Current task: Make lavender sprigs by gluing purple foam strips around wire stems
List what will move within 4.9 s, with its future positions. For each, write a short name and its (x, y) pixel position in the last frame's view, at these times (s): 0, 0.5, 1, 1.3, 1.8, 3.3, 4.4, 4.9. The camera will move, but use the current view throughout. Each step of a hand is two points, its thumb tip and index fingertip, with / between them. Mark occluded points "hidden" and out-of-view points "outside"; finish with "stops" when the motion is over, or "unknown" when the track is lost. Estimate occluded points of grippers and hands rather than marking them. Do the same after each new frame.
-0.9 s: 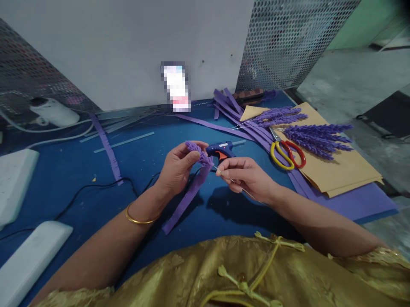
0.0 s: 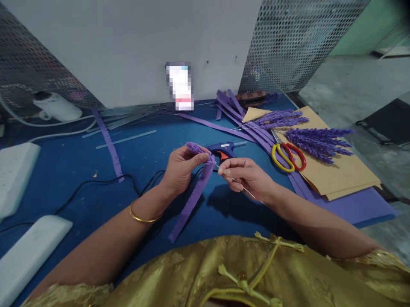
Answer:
unfinished purple foam lavender sprig on wire stem: (209, 161) (211, 159) (211, 161) (209, 161) (206, 162) (182, 143) (191, 147) (190, 149)
blue hot glue gun: (224, 150) (224, 150) (224, 150) (224, 150) (222, 150) (244, 157) (228, 168) (228, 169)
left hand: (210, 155)/(208, 153) (220, 165)/(218, 162) (218, 158)/(216, 162) (218, 159)/(213, 165) (218, 159)/(214, 166) (192, 134)/(191, 140) (201, 141)/(199, 148) (201, 142)/(199, 147)
right hand: (223, 174)/(221, 174) (223, 170)/(221, 171) (223, 172)/(220, 171) (223, 166)/(221, 170) (222, 158)/(231, 158) (230, 168)/(229, 161) (222, 176)/(228, 175) (222, 178)/(229, 175)

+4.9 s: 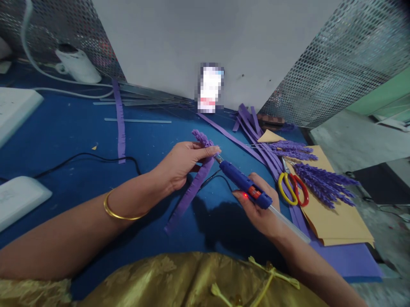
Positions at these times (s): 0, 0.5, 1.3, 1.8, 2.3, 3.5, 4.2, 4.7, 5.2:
unfinished purple foam lavender sprig on wire stem: (211, 153) (211, 151) (209, 149) (210, 149) (209, 149) (204, 144) (207, 142) (207, 143) (204, 137)
blue hot glue gun: (247, 186) (246, 188) (244, 191) (241, 192) (240, 193) (268, 182) (243, 167) (238, 160) (239, 161)
left hand: (226, 149)/(218, 154) (226, 147)/(218, 152) (225, 147)/(218, 151) (225, 146)/(217, 150) (225, 146)/(216, 151) (220, 140)/(212, 145) (223, 137)/(217, 143) (220, 137)/(218, 142) (216, 132)/(216, 137)
right hand: (233, 192)/(242, 191) (232, 193)/(243, 195) (231, 194)/(242, 196) (229, 197)/(241, 199) (229, 198)/(239, 199) (252, 188)/(247, 181) (239, 167)/(239, 170) (239, 169)/(239, 164) (219, 117)/(210, 123)

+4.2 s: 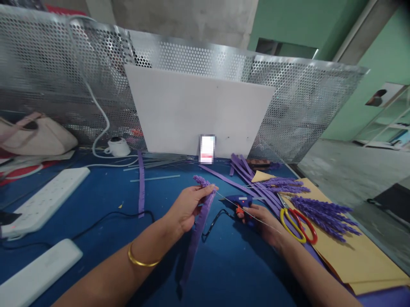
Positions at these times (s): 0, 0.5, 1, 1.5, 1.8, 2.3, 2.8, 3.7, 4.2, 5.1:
unfinished purple foam lavender sprig on wire stem: (210, 189) (210, 190) (208, 186) (211, 189) (213, 192) (215, 190) (216, 189) (220, 193) stops
left hand: (220, 185)/(218, 189) (218, 185)/(218, 188) (216, 182)/(216, 185) (218, 186)/(218, 191) (221, 188)/(219, 192) (218, 187)/(219, 188) (219, 188)/(217, 187) (221, 197)/(222, 199) (219, 199)/(219, 204) (222, 197)/(218, 198)
right hand: (240, 207)/(241, 211) (242, 210)/(243, 205) (217, 171)/(211, 175) (210, 179)/(201, 178) (210, 184)/(202, 180) (215, 182)/(204, 179) (218, 189)/(205, 178) (218, 188)/(213, 187) (217, 190)/(213, 188) (209, 194)/(216, 188)

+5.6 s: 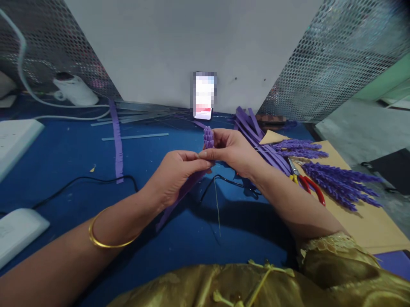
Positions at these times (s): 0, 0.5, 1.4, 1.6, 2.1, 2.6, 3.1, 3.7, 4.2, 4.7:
left hand: (215, 165)/(214, 163) (212, 157)/(209, 158) (215, 159)/(212, 163) (215, 159)/(211, 164) (216, 159)/(211, 163) (217, 157)/(211, 164) (217, 156)/(210, 162) (213, 147)/(209, 149) (215, 152)/(213, 158) (213, 156)/(209, 164)
right hand: (194, 155)/(210, 151) (204, 145)/(197, 141) (203, 150)/(202, 147) (201, 150)/(204, 147) (197, 152)/(204, 149) (199, 149)/(203, 150) (199, 148)/(202, 147) (203, 144)/(198, 138) (210, 140)/(205, 135) (210, 144)/(209, 140)

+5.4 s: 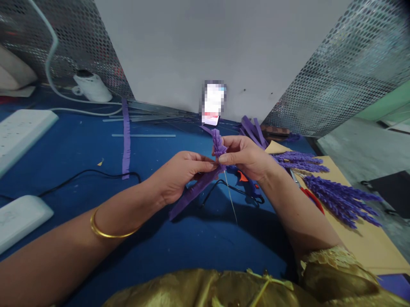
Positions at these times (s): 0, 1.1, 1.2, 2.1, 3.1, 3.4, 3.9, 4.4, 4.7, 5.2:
unfinished purple foam lavender sprig on wire stem: (221, 160) (218, 159) (218, 159) (218, 157) (215, 154) (214, 149) (221, 150) (223, 155) (222, 153) (217, 151)
left hand: (222, 167)/(220, 170) (223, 168)/(223, 167) (223, 167)/(223, 166) (223, 167)/(222, 164) (222, 159)/(218, 161) (215, 153)/(217, 153) (218, 153)/(216, 162) (221, 160)/(219, 165) (223, 158)/(220, 162) (223, 163)/(218, 166)
right hand: (216, 161)/(222, 158) (208, 157)/(217, 153) (208, 156)/(217, 152) (208, 154)/(216, 153) (210, 145)/(207, 145) (216, 150)/(208, 138) (222, 146)/(218, 140) (222, 151)/(220, 146) (217, 151)/(222, 147) (210, 151)/(221, 150)

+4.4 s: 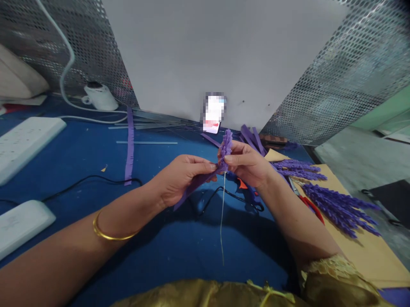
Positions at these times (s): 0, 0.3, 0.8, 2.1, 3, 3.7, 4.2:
unfinished purple foam lavender sprig on wire stem: (224, 163) (223, 162) (218, 159) (201, 146) (204, 144) (201, 149) (202, 151)
left hand: (222, 168)/(219, 172) (224, 166)/(221, 170) (224, 171)/(219, 174) (209, 149)/(208, 149) (216, 147)/(209, 146) (207, 138)/(198, 144) (214, 143)/(208, 151)
right hand: (222, 159)/(221, 155) (218, 160)/(223, 156) (211, 159)/(222, 158) (212, 162)/(212, 171) stops

